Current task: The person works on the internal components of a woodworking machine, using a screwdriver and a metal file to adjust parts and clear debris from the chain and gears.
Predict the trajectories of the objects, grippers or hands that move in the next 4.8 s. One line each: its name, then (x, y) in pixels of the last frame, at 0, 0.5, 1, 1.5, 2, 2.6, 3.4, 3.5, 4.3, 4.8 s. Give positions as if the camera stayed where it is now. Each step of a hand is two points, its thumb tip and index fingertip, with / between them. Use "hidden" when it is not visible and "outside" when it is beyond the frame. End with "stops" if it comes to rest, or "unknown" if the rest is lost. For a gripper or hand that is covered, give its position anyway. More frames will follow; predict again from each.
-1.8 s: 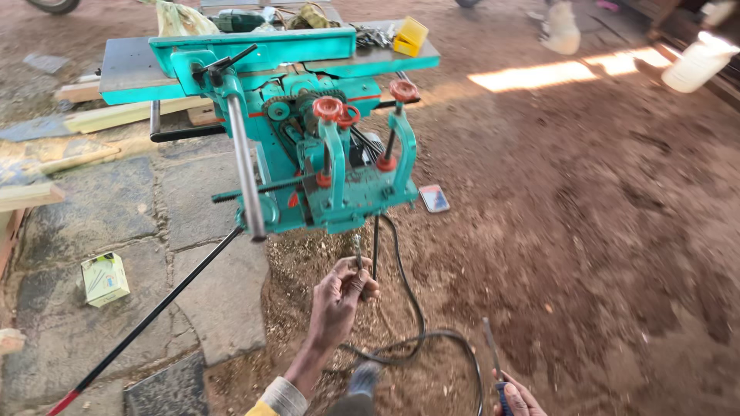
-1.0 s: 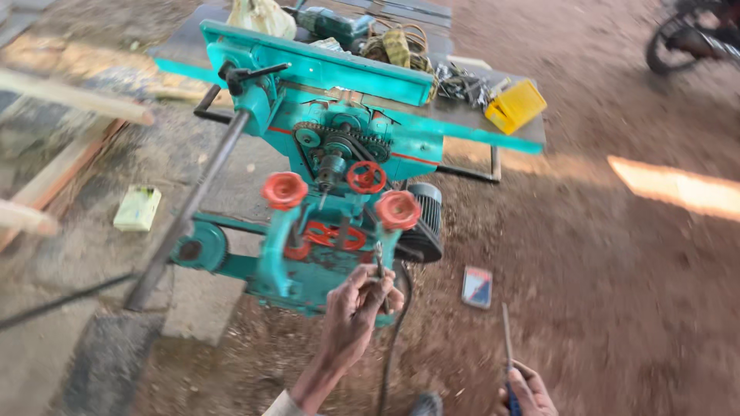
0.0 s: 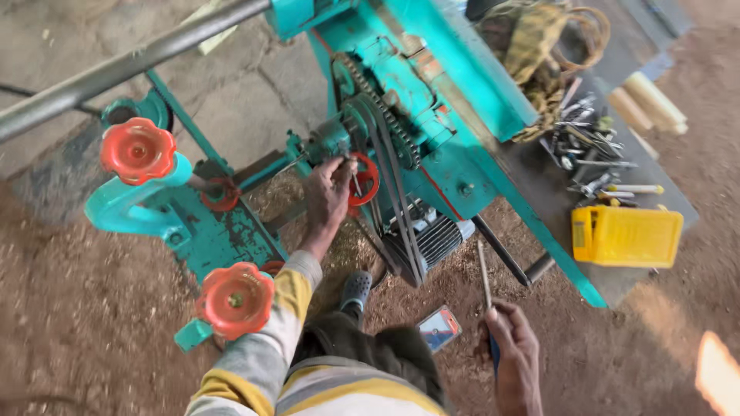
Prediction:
small metal router bit: (353, 176) (344, 173) (338, 165) (312, 147) (318, 143) (304, 141) (302, 132) (304, 134) (303, 127) (309, 127)
metal file with blue handle: (489, 307) (449, 189) (432, 173) (419, 151) (422, 151) (372, 133) (331, 122) (334, 123) (337, 127) (342, 129)
left hand: (352, 162)/(354, 162) (348, 164)/(339, 162) (339, 164)/(338, 160) (314, 141)/(314, 138) (319, 142)/(315, 140) (307, 143)/(313, 140) (309, 137)/(311, 137) (309, 142)/(313, 141) (305, 125)/(316, 136) (312, 127)/(320, 140)
right hand: (493, 316)/(487, 310) (457, 201)/(450, 196) (441, 182)/(433, 180) (426, 159)/(420, 158) (430, 160)/(424, 158) (379, 139)/(374, 138) (339, 132)/(336, 121) (340, 132)/(337, 122) (345, 140)/(335, 120) (354, 143)/(341, 120)

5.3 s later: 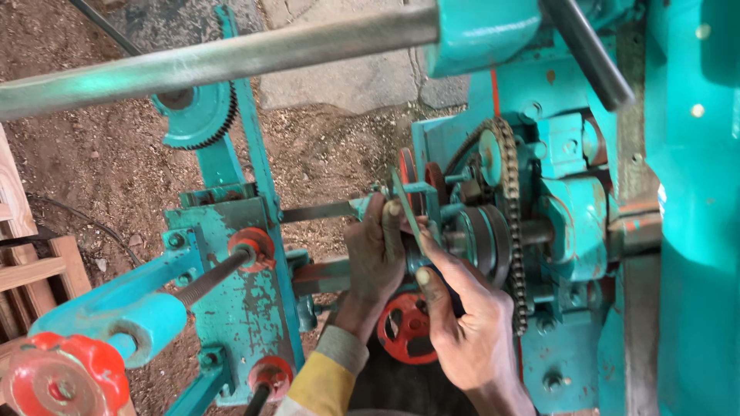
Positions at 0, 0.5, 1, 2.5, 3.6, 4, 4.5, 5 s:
metal file with blue handle: (417, 235) (397, 178) (399, 201) (391, 194) (440, 243) (421, 243) (394, 176) (403, 237)
left hand: (394, 204)/(402, 215) (392, 195)/(391, 205) (389, 204)/(389, 214) (384, 208)/(388, 212) (387, 214)/(397, 227) (395, 213)/(403, 229) (395, 214)/(394, 212) (379, 196)/(400, 207)
right hand: (430, 274)/(426, 233) (407, 220)/(408, 187) (414, 245)/(409, 209) (402, 233)/(399, 201) (453, 279)/(441, 240) (427, 281)/(426, 237) (405, 232)/(406, 189) (413, 278)/(412, 237)

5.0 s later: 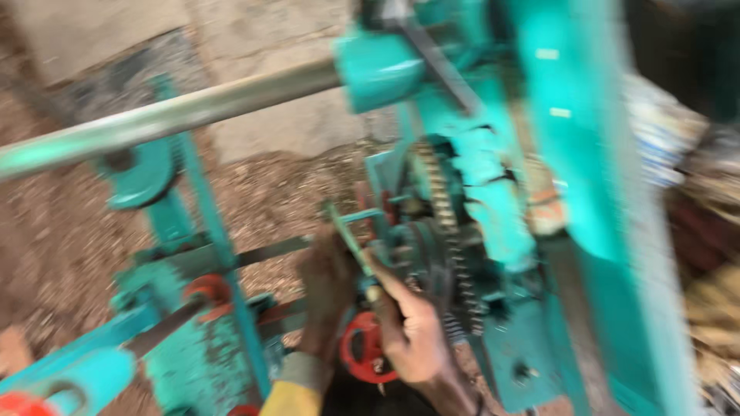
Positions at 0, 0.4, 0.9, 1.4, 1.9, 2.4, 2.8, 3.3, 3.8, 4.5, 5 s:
small metal router bit: (338, 223) (333, 221) (328, 218) (319, 202) outside outside outside outside outside outside outside
metal file with blue handle: (360, 260) (437, 288) (459, 304) (484, 295) (509, 263) (539, 215) (570, 140) (619, 108) (623, 117) (574, 86) (550, 49)
left hand: (333, 228)/(357, 233) (330, 230)/(348, 242) (332, 228)/(340, 217) (322, 216)/(335, 209) outside outside outside outside outside (459, 3)/outside outside
right hand: (374, 294)/(368, 259) (448, 319)/(444, 280) (475, 338)/(476, 300) (493, 324)/(496, 288) (521, 290)/(525, 252) (557, 247)/(558, 201) (585, 184)/(592, 132) (624, 157)/(635, 95) (628, 166)/(632, 113) (572, 117)/(579, 64) (540, 90)/(550, 40)

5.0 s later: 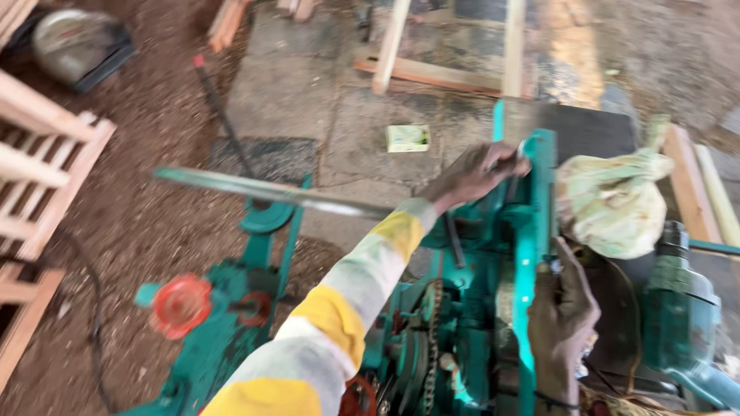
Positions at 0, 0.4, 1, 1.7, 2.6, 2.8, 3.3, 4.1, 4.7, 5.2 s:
small metal router bit: (517, 170) (433, 118) (199, 275) (229, 249) (372, 334) (389, 328) (471, 352) (471, 298) (482, 333) (539, 307)
metal file with blue handle: (553, 248) (554, 246) (353, 315) (411, 345) outside outside outside outside outside outside
left hand: (522, 166)/(521, 167) (442, 102)/(449, 111) (197, 270)/(221, 259) (229, 246)/(247, 240) (378, 328)/(385, 314) (398, 325)/(405, 310) (475, 357)/(483, 348) (479, 303)/(484, 292) (495, 342)/(498, 332) (553, 314)/(565, 305)
right hand: (540, 269)/(554, 243) (544, 264)/(555, 238) (354, 340)/(361, 301) (406, 371)/(420, 336) outside/(498, 414) outside outside outside outside outside

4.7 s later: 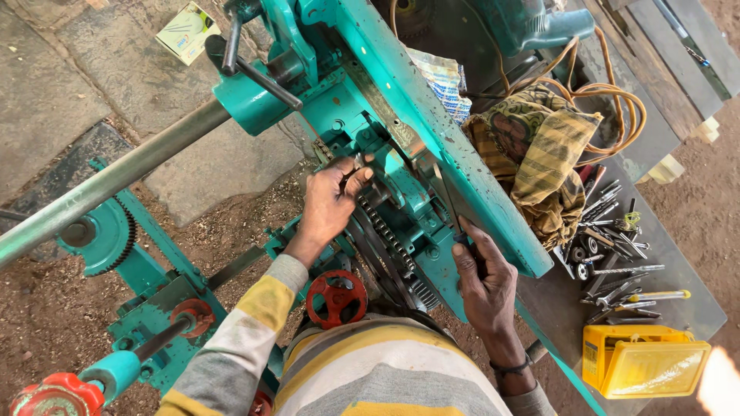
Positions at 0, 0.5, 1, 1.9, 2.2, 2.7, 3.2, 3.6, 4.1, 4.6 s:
small metal router bit: (354, 173) (370, 111) (417, 113) (488, 177) (487, 172) (496, 180) (507, 224) (520, 222) (523, 218) (507, 233)
metal file with blue handle: (457, 229) (459, 229) (493, 220) (541, 269) (541, 265) (540, 249) (561, 265) (553, 284) (543, 269) (523, 278)
left hand: (368, 171)/(366, 161) (384, 107)/(386, 90) (419, 107)/(424, 97) (496, 179)/(500, 167) (495, 186)/(497, 173) (504, 193)/(502, 191) (502, 230)/(499, 262) (510, 218)/(499, 249) (515, 219)/(491, 250) (499, 238)/(494, 264)
right hand: (457, 249)/(463, 220) (458, 252)/(465, 223) (491, 247)/(503, 214) (538, 296)/(548, 263) (538, 292)/(545, 258) (539, 278)/(552, 242) (562, 289)/(569, 267) (542, 306)/(559, 280) (537, 291)/(553, 264) (515, 299)/(536, 268)

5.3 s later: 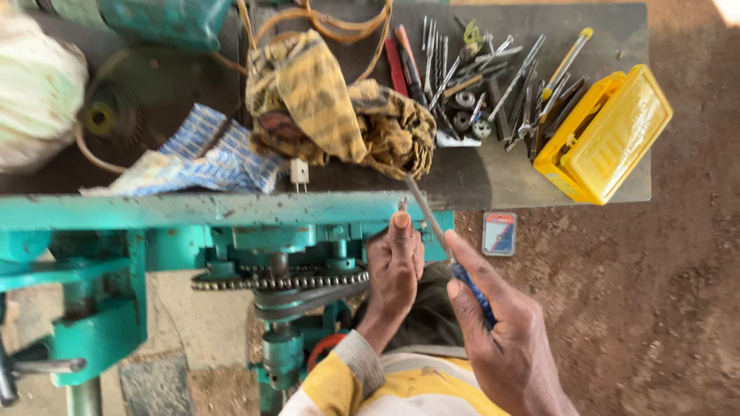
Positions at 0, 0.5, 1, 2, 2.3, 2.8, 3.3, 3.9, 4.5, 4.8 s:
small metal router bit: (402, 208) (401, 209) (400, 209) (398, 204) (401, 203) (394, 206) (393, 204) stops
metal file with blue handle: (449, 254) (441, 263) (444, 269) (418, 218) (410, 196) (413, 209) (436, 260) (531, 200) (437, 265) (434, 268)
left hand: (399, 219)/(406, 256) (398, 220)/(401, 261) (394, 220)/(402, 261) (392, 217)/(397, 260) (395, 218)/(411, 253) (385, 218)/(395, 259) (387, 216)/(389, 259) (381, 220)/(383, 262) (379, 218)/(384, 259) (381, 218)/(388, 257)
right hand: (453, 289)/(457, 238) (445, 298)/(449, 248) (447, 285)/(447, 234) (431, 255)/(427, 205) (421, 234)/(417, 188) (426, 251)/(422, 204) (442, 286)/(438, 235) (523, 220)/(529, 175) (440, 296)/(441, 247) (440, 299)/(439, 250)

